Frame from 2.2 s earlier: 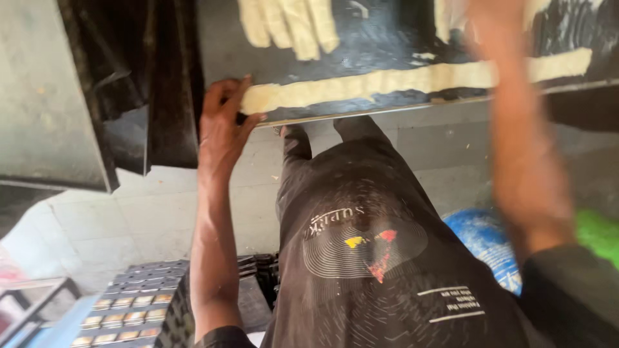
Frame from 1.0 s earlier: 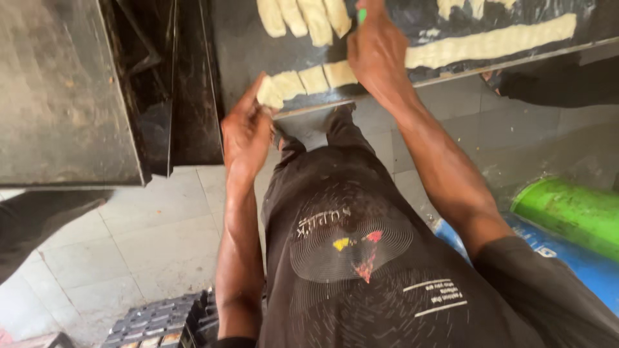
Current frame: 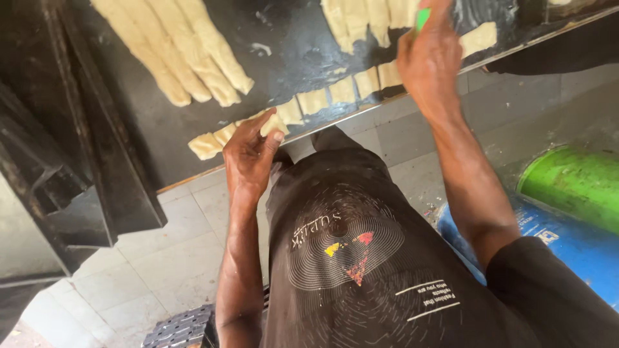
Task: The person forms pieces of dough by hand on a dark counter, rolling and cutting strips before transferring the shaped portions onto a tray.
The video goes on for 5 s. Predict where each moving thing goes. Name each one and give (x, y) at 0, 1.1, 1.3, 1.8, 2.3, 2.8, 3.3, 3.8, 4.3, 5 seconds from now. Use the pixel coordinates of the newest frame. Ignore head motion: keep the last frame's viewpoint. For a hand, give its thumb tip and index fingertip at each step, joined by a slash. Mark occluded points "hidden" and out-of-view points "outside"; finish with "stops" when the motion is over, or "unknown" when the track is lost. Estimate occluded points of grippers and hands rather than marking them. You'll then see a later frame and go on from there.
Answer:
green-handled dough scraper: (422, 18) outside outside stops
small cut dough piece: (274, 126) (250, 135) (247, 130) (215, 63) (251, 36) (281, 72) (317, 84) (424, 16) hidden hidden
small cut dough piece: hidden hidden (426, 51) (426, 51) (426, 51) (426, 51) (426, 51) (426, 51) (426, 51) (345, 8)
left hand: (283, 131)/(272, 109) (254, 138)/(238, 113) (256, 136)/(242, 111) (217, 69)/(204, 49) (256, 37)/(246, 20) (284, 85)/(290, 57) (311, 93)/(312, 66) (365, 59)/(383, 20) (321, 124)/(327, 101) (345, 21)/outside
right hand: (403, 36)/(413, 10) outside unknown

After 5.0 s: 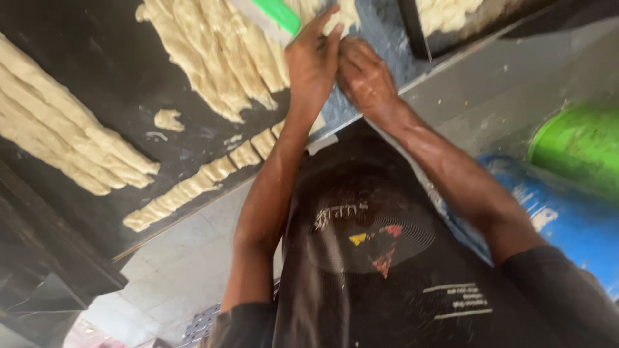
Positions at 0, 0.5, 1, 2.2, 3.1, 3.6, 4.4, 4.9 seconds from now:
small cut dough piece: (334, 24) (334, 103) (327, 118) hidden hidden hidden hidden hidden
small cut dough piece: hidden hidden hidden (313, 127) (317, 124) (321, 133) (324, 115) hidden
left hand: (337, 33)/(331, 11) (333, 107)/(330, 64) (318, 132)/(324, 113) (308, 142)/(317, 126) (313, 139)/(309, 114) (306, 157)/(311, 138) (322, 118)/(322, 102) (332, 88)/(339, 68)
right hand: (340, 70)/(332, 59) (340, 92)/(339, 75) (336, 126)/(332, 99) unknown

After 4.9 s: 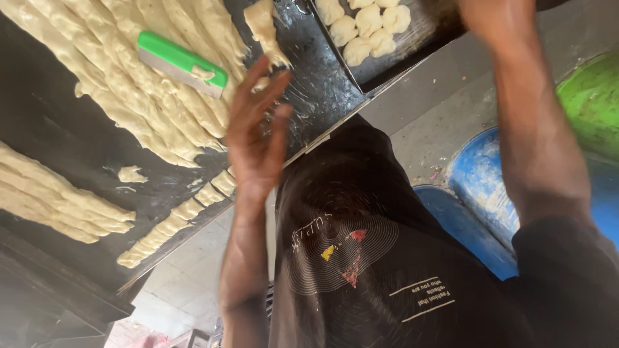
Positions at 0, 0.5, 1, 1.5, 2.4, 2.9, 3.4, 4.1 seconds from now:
small cut dough piece: hidden (250, 138) (226, 156) (238, 166) (274, 159) (323, 86) hidden hidden
small cut dough piece: hidden hidden hidden hidden hidden (208, 191) (216, 174) (219, 160)
left hand: (284, 108)/(285, 87) (249, 152)/(252, 139) (226, 161)/(200, 133) (245, 175)/(249, 149) (268, 155)/(262, 135) (291, 135)/(296, 118) (227, 184)/(224, 175) (231, 157)/(228, 138)

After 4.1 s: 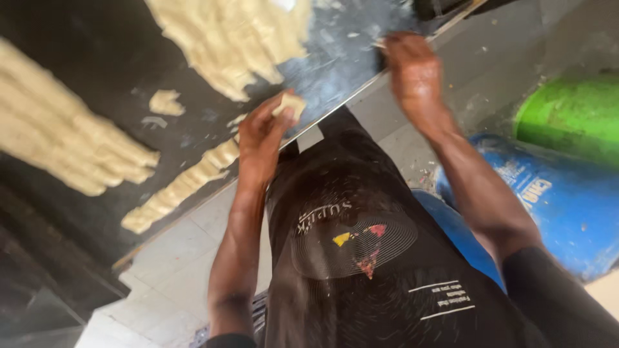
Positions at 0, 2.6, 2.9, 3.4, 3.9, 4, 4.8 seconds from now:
small cut dough piece: hidden (255, 125) (282, 72) (337, 33) (309, 126) (301, 128) (286, 151)
left hand: (293, 111)/(290, 92) (260, 129)/(254, 108) (294, 85)/(282, 63) (338, 42)/(329, 25) (318, 130)/(310, 95) (312, 129)/(310, 100) (288, 133)/(284, 116)
right hand: (384, 48)/(377, 37) (362, 1)/outside (344, 64)/(349, 49) (370, 91)/(355, 77) (322, 115)/(315, 99) (318, 123)/(310, 109) (321, 168)/(304, 142)

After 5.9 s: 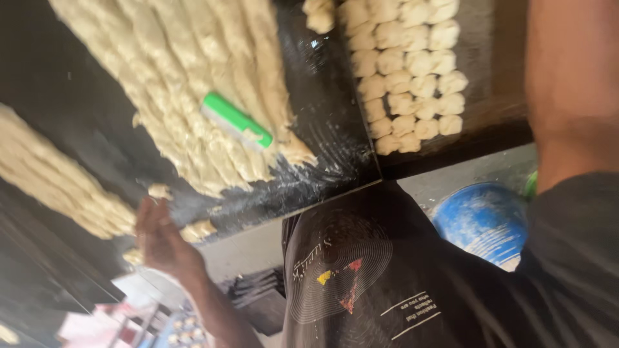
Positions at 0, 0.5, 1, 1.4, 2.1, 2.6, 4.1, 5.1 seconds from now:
small cut dough piece: (198, 231) (179, 231) (284, 153) (318, 132) (287, 201) (302, 207) hidden hidden
small cut dough piece: (218, 236) (218, 236) (218, 236) (218, 236) (218, 236) (218, 236) (218, 236) (207, 259)
left hand: (168, 213)/(166, 205) (185, 229)/(185, 224) (278, 173)/(277, 150) (320, 141)/(318, 122) (286, 211)/(294, 189) (299, 209)/(297, 189) (193, 235)/(177, 228) (232, 232)/(233, 212)

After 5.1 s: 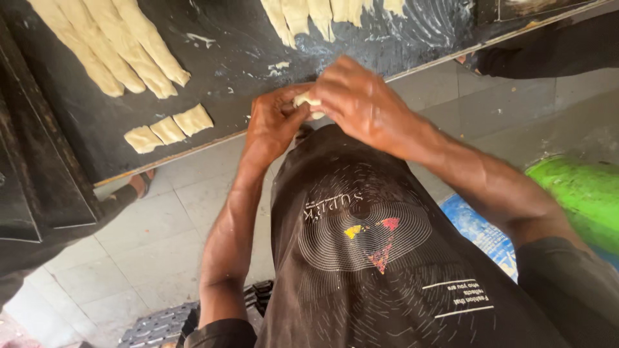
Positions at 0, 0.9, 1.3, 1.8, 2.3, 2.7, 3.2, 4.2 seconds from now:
small cut dough piece: (308, 102) (394, 43) outside hidden hidden hidden hidden hidden
small cut dough piece: (193, 120) (193, 120) (193, 120) (193, 120) (193, 120) (81, 104) (281, 125) (301, 104)
left hand: (314, 106)/(317, 82) (351, 81)/(354, 59) (406, 37)/(422, 11) (259, 29)/(263, 20) (175, 122)/(154, 102) (97, 128)/(87, 111) (286, 129)/(290, 110) (301, 107)/(300, 90)
right hand: (317, 112)/(315, 100) (377, 116)/(371, 99) (420, 43)/(427, 23) outside unknown

